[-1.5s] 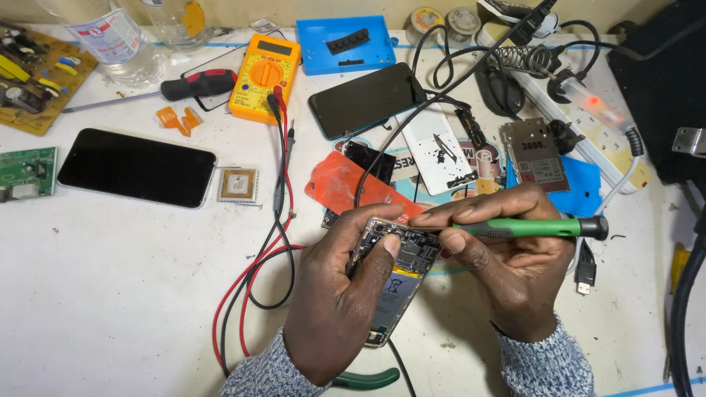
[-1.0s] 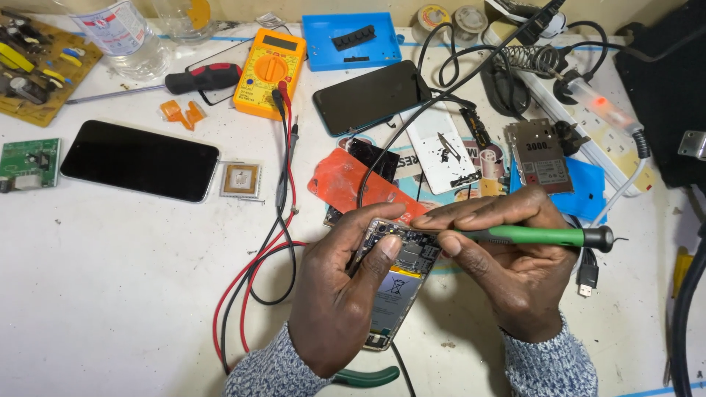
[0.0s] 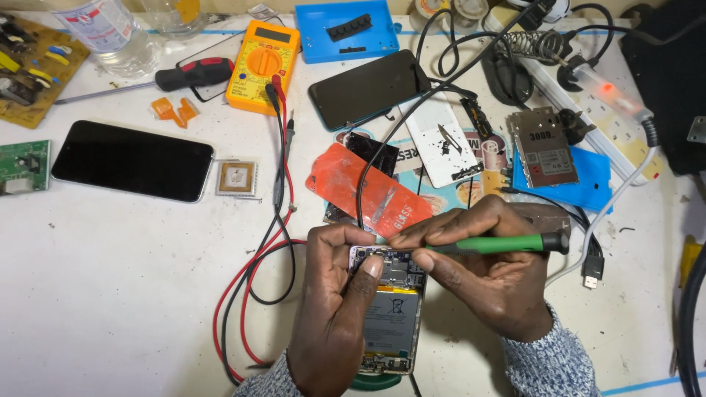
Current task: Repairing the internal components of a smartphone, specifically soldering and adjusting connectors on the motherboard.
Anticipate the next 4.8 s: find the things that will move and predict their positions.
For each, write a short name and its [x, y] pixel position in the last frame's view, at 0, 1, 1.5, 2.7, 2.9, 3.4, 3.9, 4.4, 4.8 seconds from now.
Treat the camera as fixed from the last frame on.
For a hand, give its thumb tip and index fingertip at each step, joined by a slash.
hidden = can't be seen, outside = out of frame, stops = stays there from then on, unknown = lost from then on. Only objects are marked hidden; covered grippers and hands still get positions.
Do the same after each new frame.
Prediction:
opened smartphone with exposed battery: [387, 310] [387, 335] [386, 338] [389, 344] [390, 347] [381, 354] [395, 343] stops
green precision screwdriver: [485, 245] [470, 262] [471, 254] [467, 314] [460, 324] [449, 309] [463, 280] [458, 274] [491, 268]
left hand: [373, 260]/[370, 245] [380, 286]/[374, 274] [372, 281]/[369, 282] [391, 293]/[377, 260] [392, 295]/[382, 261] [386, 297]/[382, 262] [397, 305]/[381, 252] [399, 304]/[392, 266] [385, 298]/[393, 279]
right hand: [420, 257]/[437, 243] [414, 278]/[431, 264] [415, 276]/[433, 260] [408, 292]/[405, 280] [403, 289]/[400, 285] [409, 291]/[393, 285] [411, 280]/[407, 270] [404, 277]/[403, 271] [446, 263]/[441, 242]

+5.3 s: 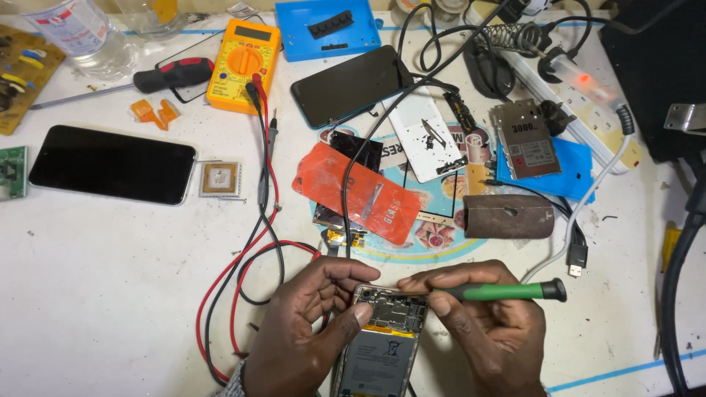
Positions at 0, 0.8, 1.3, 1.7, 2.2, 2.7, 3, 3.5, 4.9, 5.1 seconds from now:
opened smartphone with exposed battery: [379, 351] [393, 211] [400, 203] [415, 199] [426, 194] [416, 219] [418, 226] [418, 227] [384, 289] [387, 286]
green precision screwdriver: [485, 292] [549, 224] [549, 247] [557, 243] [571, 210] [530, 182] [535, 198] [569, 217] [513, 232] [519, 225]
left hand: [370, 307]/[376, 278] [367, 204]/[377, 184] [385, 200]/[379, 177] [399, 192]/[392, 168] [402, 185]/[391, 168] [400, 246]/[388, 224] [432, 279]/[408, 267] [430, 304]/[429, 291] [384, 252]/[369, 208] [400, 261]/[403, 231]
right hand: [438, 297]/[436, 282] [458, 218]/[470, 204] [452, 224]/[469, 210] [466, 218]/[481, 203] [491, 193]/[502, 185] [478, 192]/[468, 191] [487, 224]/[478, 219] [510, 250]/[496, 248] [421, 214]/[416, 207] [431, 209]/[426, 200]

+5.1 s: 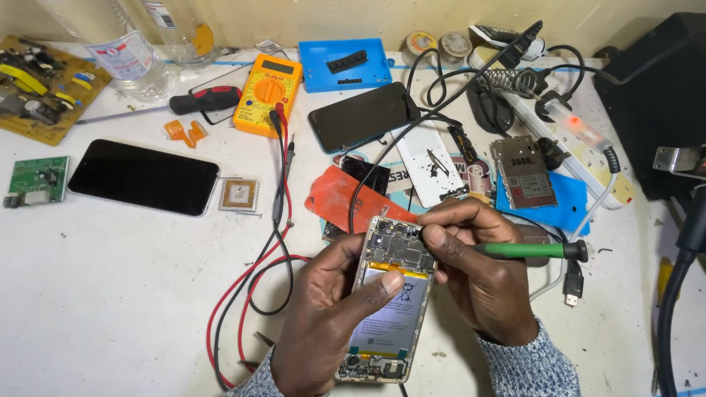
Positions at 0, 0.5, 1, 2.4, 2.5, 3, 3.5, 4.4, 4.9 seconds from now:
opened smartphone with exposed battery: [387, 300] [391, 302] [397, 306] [381, 290] [377, 290] [386, 293] [399, 287] [393, 298] [391, 293]
green precision screwdriver: [510, 250] [494, 276] [498, 284] [506, 273] [499, 273] [505, 282] [503, 297] [477, 291] [512, 264]
left hand: [401, 277]/[404, 250] [402, 282]/[401, 258] [407, 286]/[407, 256] [368, 249]/[385, 236] [366, 249]/[382, 232] [398, 289]/[392, 245] [394, 280]/[400, 258] [368, 258]/[381, 247] [364, 252]/[370, 263]
right hand: [430, 231]/[426, 223] [421, 240]/[420, 228] [419, 247]/[421, 238] [443, 240]/[439, 230] [444, 234]/[435, 229] [410, 255]/[455, 243] [412, 254]/[459, 248] [410, 249]/[442, 246] [444, 233]/[470, 220]

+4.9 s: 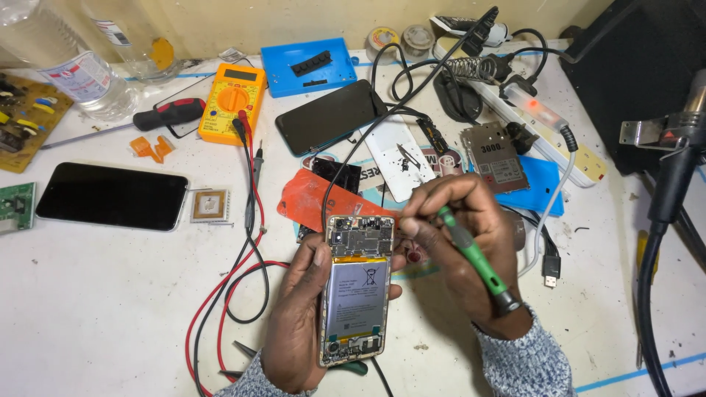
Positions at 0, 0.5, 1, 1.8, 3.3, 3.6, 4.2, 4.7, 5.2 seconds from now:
opened smartphone with exposed battery: [356, 290] [344, 227] [345, 220] [359, 226] [367, 223] [370, 225] [372, 229] [371, 233] [375, 249]
green precision screwdriver: [471, 251] [453, 227] [416, 225] [407, 234] [425, 244] [432, 239] [444, 241] [450, 246] [503, 222]
left hand: [325, 252]/[335, 262] [362, 242]/[350, 177] [328, 193]/[373, 192] [338, 205]/[380, 201] [367, 199]/[397, 174] [367, 206]/[399, 179] [373, 211]/[393, 177] [376, 214]/[398, 181] [369, 201]/[382, 189]
right hand: [405, 226]/[427, 210] [407, 198]/[423, 190] [365, 197]/[385, 191] [380, 201]/[385, 193] [389, 194]/[399, 197] [386, 203]/[406, 196] [392, 204]/[416, 198] [389, 207]/[415, 197] [460, 183]/[439, 170]

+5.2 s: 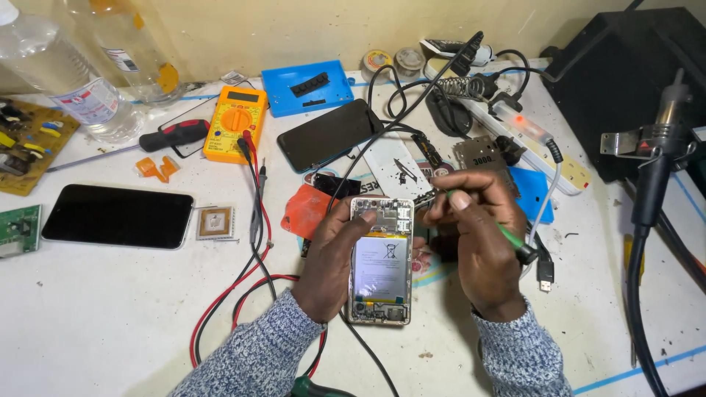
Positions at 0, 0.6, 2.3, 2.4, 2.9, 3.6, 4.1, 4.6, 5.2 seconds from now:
opened smartphone with exposed battery: [381, 260] [393, 246] [401, 233] [397, 230] [418, 223] [413, 210] [423, 221] [415, 214] [399, 205]
green precision screwdriver: [502, 230] [466, 215] [480, 203] [476, 200] [475, 178] [427, 199] [425, 204] [490, 175] [470, 191]
left hand: [374, 214]/[385, 202] [364, 215]/[371, 192] unknown
right hand: [461, 195]/[440, 183] [426, 195]/[427, 188] [437, 184]/[440, 174] [440, 186]/[442, 174] [429, 163]/[435, 152] [387, 217]/[401, 159] [426, 233]/[405, 154] [458, 175]/[465, 132] [438, 180]/[440, 174]

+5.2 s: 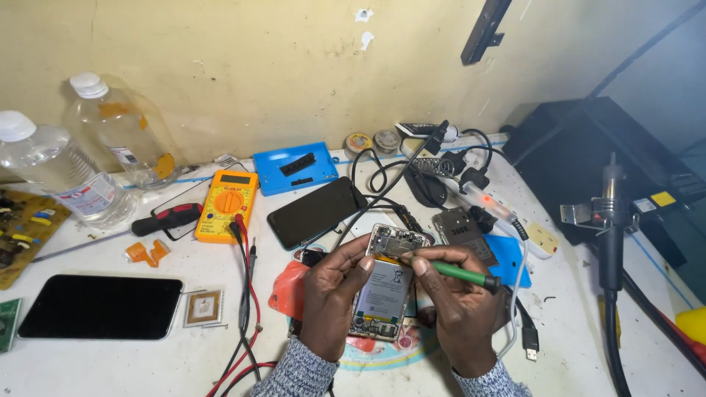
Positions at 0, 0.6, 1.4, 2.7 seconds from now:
green precision screwdriver: [450, 270] [428, 274] [407, 304] [404, 267]
left hand: [369, 259]/[371, 234] [369, 259]/[367, 231] [352, 258]/[366, 236] [354, 258]/[355, 228]
right hand: [420, 260]/[422, 254] [397, 268]/[399, 259] [385, 296]/[367, 272] [410, 275]/[408, 260]

